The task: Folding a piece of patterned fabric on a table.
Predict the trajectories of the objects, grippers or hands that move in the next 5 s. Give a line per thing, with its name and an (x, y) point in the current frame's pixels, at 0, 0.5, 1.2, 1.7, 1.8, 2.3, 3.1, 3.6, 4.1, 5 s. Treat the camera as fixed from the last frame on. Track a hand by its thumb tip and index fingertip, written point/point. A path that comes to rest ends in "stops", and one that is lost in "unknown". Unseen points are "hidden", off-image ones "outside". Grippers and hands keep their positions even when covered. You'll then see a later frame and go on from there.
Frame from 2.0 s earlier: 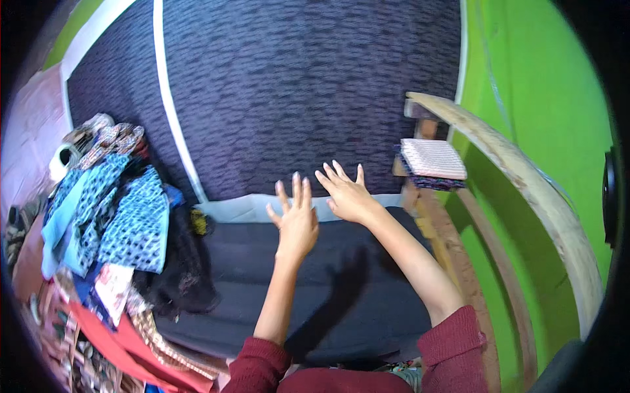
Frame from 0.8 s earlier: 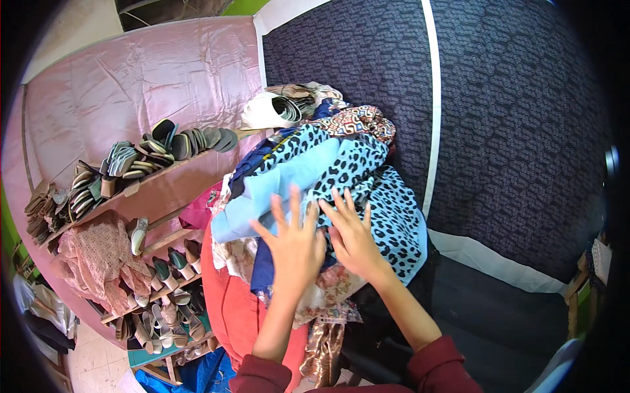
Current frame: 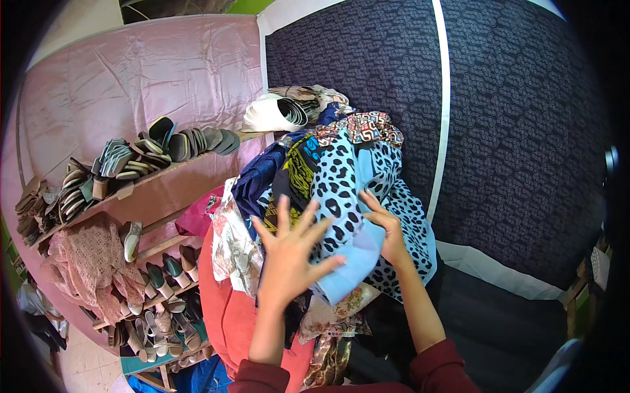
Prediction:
red geometric patterned fabric: (366, 129) (366, 129) (366, 129) (366, 129) (366, 129) (389, 136) (398, 181) (391, 195) (442, 243) (455, 260)
blue leopard print fabric: (362, 211) (368, 210) (401, 222) (385, 221) (384, 222) (390, 228) (381, 227) stops
left hand: (345, 259)/(332, 222) (388, 289)/(394, 247) (386, 206)/(389, 184) (368, 223)/(367, 220) (368, 226)/(367, 221) (371, 229)/(371, 213) (412, 251)/(402, 206) (376, 242)/(377, 205) (378, 237)/(375, 204) (456, 298)/(470, 292)
right hand: (360, 229)/(358, 218) (402, 247)/(399, 223) (442, 237)/(439, 226) (412, 179)/(410, 161) (390, 160)/(385, 146) (442, 143)/(440, 135) (432, 224)/(420, 207) (403, 197)/(399, 188) (488, 292)/(472, 283) (468, 248)/(472, 231)

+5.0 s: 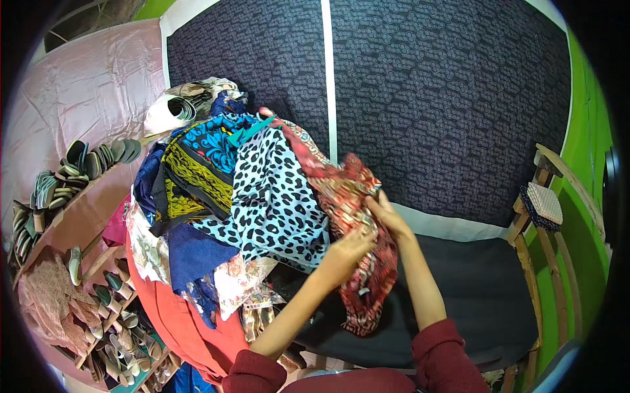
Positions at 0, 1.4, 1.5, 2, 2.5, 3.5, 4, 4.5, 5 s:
red geometric patterned fabric: (352, 216) (431, 292) (433, 293) (442, 316) (431, 331) (428, 365) (399, 370) (396, 352) (394, 369)
left hand: (359, 252)/(372, 244) (387, 333)/(400, 321) (370, 336)/(380, 324) (324, 353)/(329, 344) (287, 380)/(296, 373) (400, 355)/(403, 352) (310, 368)/(317, 357) (299, 370)/(297, 365) (286, 355)/(284, 346)
right hand: (362, 202)/(368, 186) (478, 322)/(486, 307) (478, 324)/(485, 311) (498, 351)/(500, 342) (468, 390)/(478, 375) outside (412, 383)/(420, 370) (439, 340)/(439, 339) (460, 368)/(474, 358)

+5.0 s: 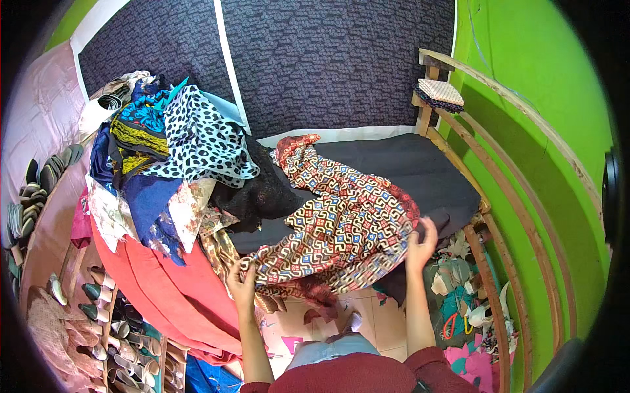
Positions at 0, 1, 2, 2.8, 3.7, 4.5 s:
red geometric patterned fabric: (340, 226) (344, 227) (361, 231) (333, 259) (396, 303) (361, 329)
left hand: (252, 266)/(247, 258) (212, 245)/(211, 239) (348, 287)/(356, 270) (276, 291)/(277, 279) (317, 275)/(321, 264) (253, 290)/(253, 285)
right hand: (414, 233)/(422, 219) (440, 202)/(442, 189) (353, 305)/(352, 294) (378, 245)/(373, 243) (465, 279)/(466, 265) (437, 342)/(438, 323)

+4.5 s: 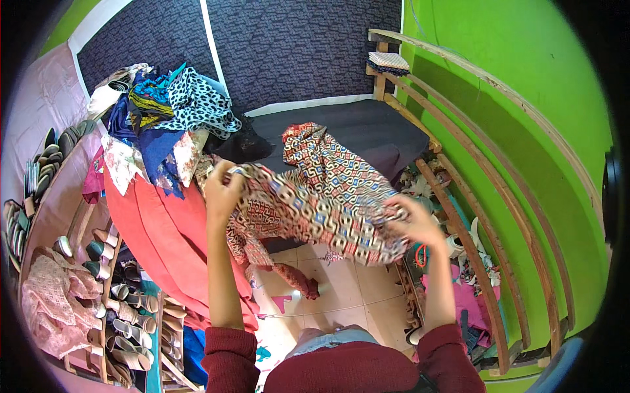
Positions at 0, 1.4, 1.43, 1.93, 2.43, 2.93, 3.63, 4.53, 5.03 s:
red geometric patterned fabric: (317, 201) (329, 206) (328, 206) (318, 212) (317, 264) (353, 335) (331, 330) (331, 339) (318, 300)
left hand: (237, 173)/(237, 172) (232, 226)/(232, 217) (235, 227)/(234, 218) (215, 210)/(216, 196) (217, 244)/(223, 235) (347, 351)/(371, 328) (334, 367)/(341, 346) (310, 303)/(319, 287) (284, 253)/(279, 244)
right hand: (392, 226)/(387, 207) (408, 179)/(400, 154) (410, 180)/(402, 155) (423, 220)/(416, 193) (418, 305)/(399, 290) (416, 370)/(393, 362) (347, 345)/(330, 325) (359, 320)/(358, 296) (371, 298)/(369, 291)

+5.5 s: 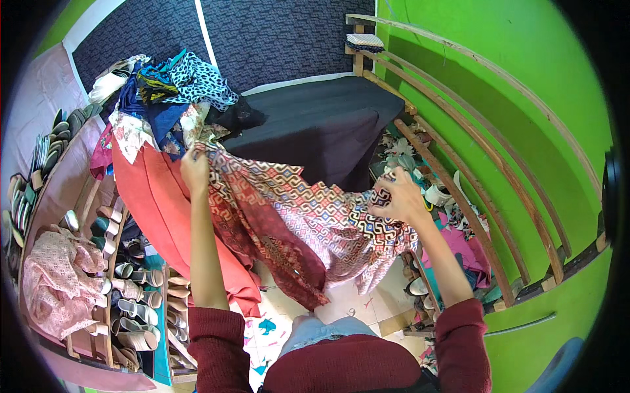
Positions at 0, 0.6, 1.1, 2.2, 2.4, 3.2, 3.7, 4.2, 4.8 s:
red geometric patterned fabric: (300, 214) (312, 204) (309, 202) (303, 198) (300, 194) (305, 194) (305, 216) (305, 218) (302, 200)
left hand: (200, 148)/(197, 145) (188, 148)/(196, 150) (234, 138)/(227, 138) (261, 132)/(249, 136) (251, 125)/(246, 142) (293, 152)/(303, 148) (322, 183)/(310, 165) (319, 185)/(308, 178) (302, 141)/(298, 157)
right hand: (376, 205)/(386, 184) (430, 159)/(428, 159) (376, 170)/(384, 148) (343, 157)/(365, 138) (356, 145)/(363, 142) (327, 154)/(315, 137) (312, 166)/(305, 131) (335, 187)/(332, 178) (308, 233)/(320, 198)

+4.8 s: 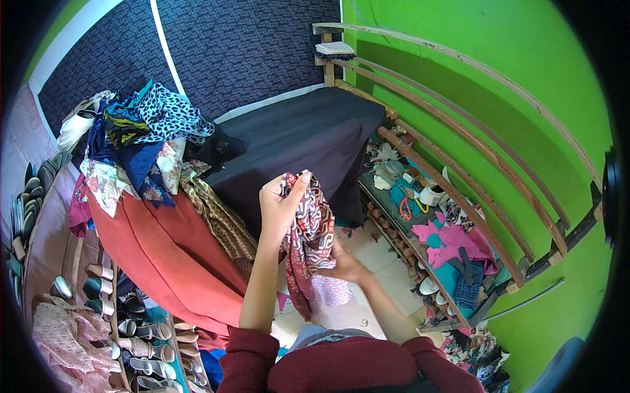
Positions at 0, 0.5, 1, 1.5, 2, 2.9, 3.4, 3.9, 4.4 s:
red geometric patterned fabric: (310, 236) (320, 239) (323, 249) (320, 255) (302, 238) (319, 256) (318, 239) (321, 264) (315, 250)
left hand: (305, 176)/(302, 193) (272, 196)/(272, 205) (318, 233)/(295, 199) (297, 208)/(302, 201) (249, 178)/(252, 171) (324, 226)/(322, 202) (295, 192)/(296, 187) (328, 238)/(326, 217) (274, 217)/(281, 206)
right hand: (318, 265)/(324, 227) (369, 212)/(361, 195) (337, 200)/(337, 192) (329, 217)/(329, 208) (356, 217)/(350, 203) (327, 215)/(324, 206) (357, 230)/(354, 220) (335, 230)/(329, 217) (368, 239)/(361, 225)

